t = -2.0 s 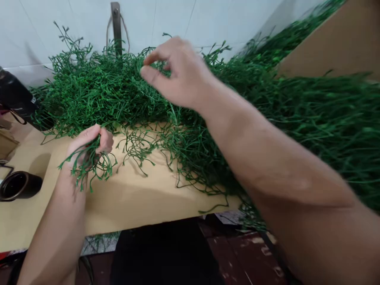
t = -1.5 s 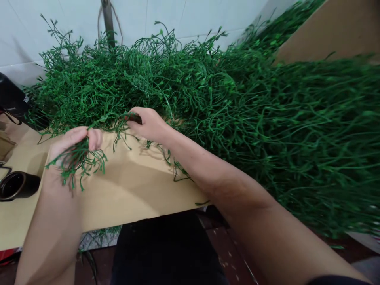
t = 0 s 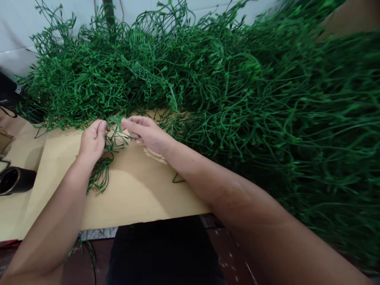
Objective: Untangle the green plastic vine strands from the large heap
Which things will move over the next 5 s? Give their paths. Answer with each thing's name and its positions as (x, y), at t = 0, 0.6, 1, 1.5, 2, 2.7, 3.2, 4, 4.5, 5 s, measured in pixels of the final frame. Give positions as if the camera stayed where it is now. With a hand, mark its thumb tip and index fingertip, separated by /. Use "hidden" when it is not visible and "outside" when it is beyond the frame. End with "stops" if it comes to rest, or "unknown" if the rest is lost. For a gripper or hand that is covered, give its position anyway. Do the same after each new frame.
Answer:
tangled bunch of green plastic vines: (106, 157) (102, 152) (108, 158) (117, 158) (118, 156) (116, 162) (114, 164) (121, 165) (125, 164) (127, 161)
green plastic vine strand: (121, 133) (122, 182) hidden hidden hidden hidden hidden hidden hidden hidden
green plastic vine strand: hidden hidden hidden (137, 131) (140, 131) outside outside outside stops
left hand: (106, 123)/(105, 134) (97, 121)/(99, 130) (108, 122)/(106, 133) (125, 129)/(119, 140) (124, 128)/(120, 138) (124, 127)/(121, 139) (125, 126)/(122, 140) (140, 132)/(136, 142) (147, 142)/(145, 136) (137, 137)/(143, 136)
right hand: (118, 118)/(127, 131) (112, 154)/(137, 166) unknown

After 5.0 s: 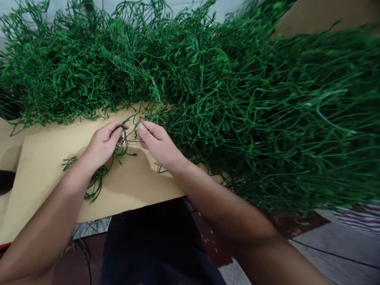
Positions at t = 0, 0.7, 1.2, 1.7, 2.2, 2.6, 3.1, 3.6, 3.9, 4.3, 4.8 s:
tangled bunch of green plastic vines: (114, 154) (95, 153) (111, 158) (117, 154) (123, 147) (124, 148) (124, 150) (122, 155) (111, 150) (117, 150) (118, 150)
green plastic vine strand: (133, 140) (138, 175) hidden hidden hidden hidden hidden hidden hidden hidden hidden
left hand: (123, 130)/(128, 129) (104, 121)/(109, 125) (131, 126)/(134, 131) (135, 127)/(133, 132) (130, 129)/(127, 133) (137, 128)/(128, 134) (129, 132)/(128, 138) (128, 133)/(129, 138) (119, 127)/(118, 133) (133, 128)/(128, 136) (131, 130)/(128, 137)
right hand: (134, 123)/(145, 139) (156, 182)/(179, 199) (237, 112)/(236, 112) (130, 139)/(134, 144) (140, 128)/(143, 141) (139, 130)/(142, 140) (142, 135)/(146, 146) (148, 158)/(154, 170) (191, 139)/(184, 142) (153, 145)/(150, 136) (131, 139)/(143, 143)

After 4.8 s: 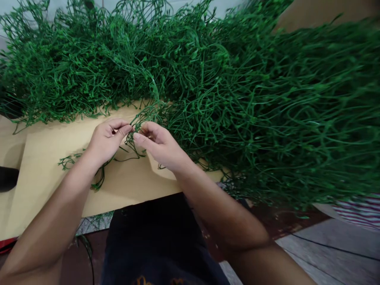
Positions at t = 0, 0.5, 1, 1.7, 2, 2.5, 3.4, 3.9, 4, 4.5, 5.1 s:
tangled bunch of green plastic vines: (120, 146) (125, 142) (126, 147) (117, 141) (123, 146) (122, 144) (80, 146) (129, 141) (132, 141) (131, 136) (133, 132)
branched green plastic vine strand: hidden hidden (136, 142) (185, 168) (153, 182) stops
left hand: (132, 127)/(129, 133) (135, 122)/(128, 129) (135, 129)/(130, 136) (122, 119)/(119, 126) (137, 125)/(131, 133) (135, 125)/(130, 132) (98, 111)/(98, 119) (140, 120)/(130, 132) (148, 125)/(138, 133) (143, 132)/(138, 132) (139, 130)/(134, 133)
right hand: (132, 135)/(144, 139) (135, 131)/(142, 141) (137, 139)/(150, 148) (171, 168)/(177, 175) (148, 143)/(149, 140) (135, 144)/(140, 155) (146, 181)/(146, 196) (155, 135)/(153, 145) (155, 132)/(152, 142) (159, 129)/(158, 132) (180, 120)/(177, 133)

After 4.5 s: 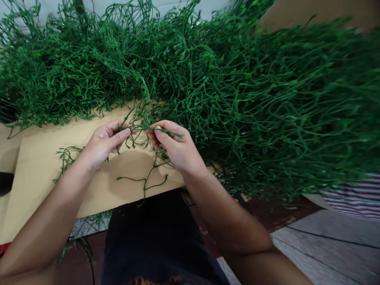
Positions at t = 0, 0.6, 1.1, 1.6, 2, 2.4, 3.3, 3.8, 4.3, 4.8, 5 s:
tangled bunch of green plastic vines: (123, 136) (125, 132) (127, 133) (126, 130) (116, 135) (54, 151) (127, 132) (131, 135) stops
left hand: (134, 132)/(130, 132) (131, 131)/(126, 133) (136, 137)/(132, 134) (126, 129)/(124, 136) (123, 125)/(121, 133) (80, 116)/(81, 123) (134, 124)/(136, 125) (143, 136)/(138, 132) (141, 131)/(132, 137) (134, 125)/(131, 136) (133, 125)/(132, 134)
right hand: (149, 128)/(149, 131) (167, 119)/(167, 132) (178, 112)/(175, 122) (182, 113)/(180, 129) (166, 146)/(169, 160) (225, 162)/(213, 174) (171, 125)/(171, 131) (165, 130)/(164, 131) (146, 142)/(149, 132) (147, 133)/(148, 139) (150, 128)/(156, 138)

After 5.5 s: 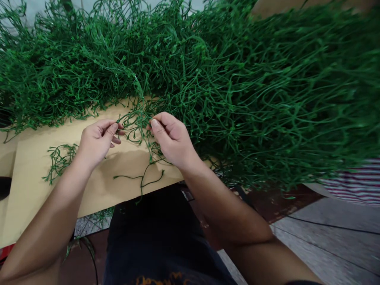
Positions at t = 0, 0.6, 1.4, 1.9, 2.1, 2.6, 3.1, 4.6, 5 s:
tangled bunch of green plastic vines: (122, 131) (124, 138) (124, 134) (121, 134) (58, 150) (119, 129) (122, 134) (122, 137) (111, 163)
left hand: (122, 123)/(121, 129) (135, 137)/(130, 132) (129, 130)/(121, 128) (121, 127)/(121, 130) (94, 118)/(95, 123) (117, 114)/(118, 118) (138, 131)/(127, 133) (134, 127)/(124, 136) (153, 159)/(139, 165)
right hand: (148, 120)/(153, 132) (140, 130)/(143, 139) (138, 123)/(144, 139) (137, 131)/(146, 147) (148, 155)/(159, 173) (147, 130)/(148, 141) (136, 129)/(140, 129) (125, 125)/(142, 132) (175, 68)/(186, 73)

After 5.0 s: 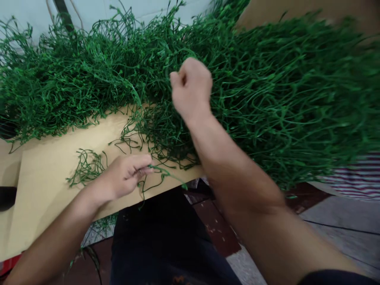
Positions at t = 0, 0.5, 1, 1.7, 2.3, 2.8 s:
tangled bunch of green plastic vines: (113, 168) (112, 142) (112, 143) (128, 145) (131, 142) (133, 146)
left hand: (153, 164)/(140, 169) (128, 126)/(129, 132) (122, 122)/(126, 123) (151, 104)/(150, 108) (153, 110)/(146, 125) (135, 95)/(143, 109)
right hand: (171, 77)/(181, 83) (152, 104)/(166, 114) (150, 119)/(164, 126) (165, 122)/(179, 130) (156, 122)/(165, 130) (150, 129)/(151, 138)

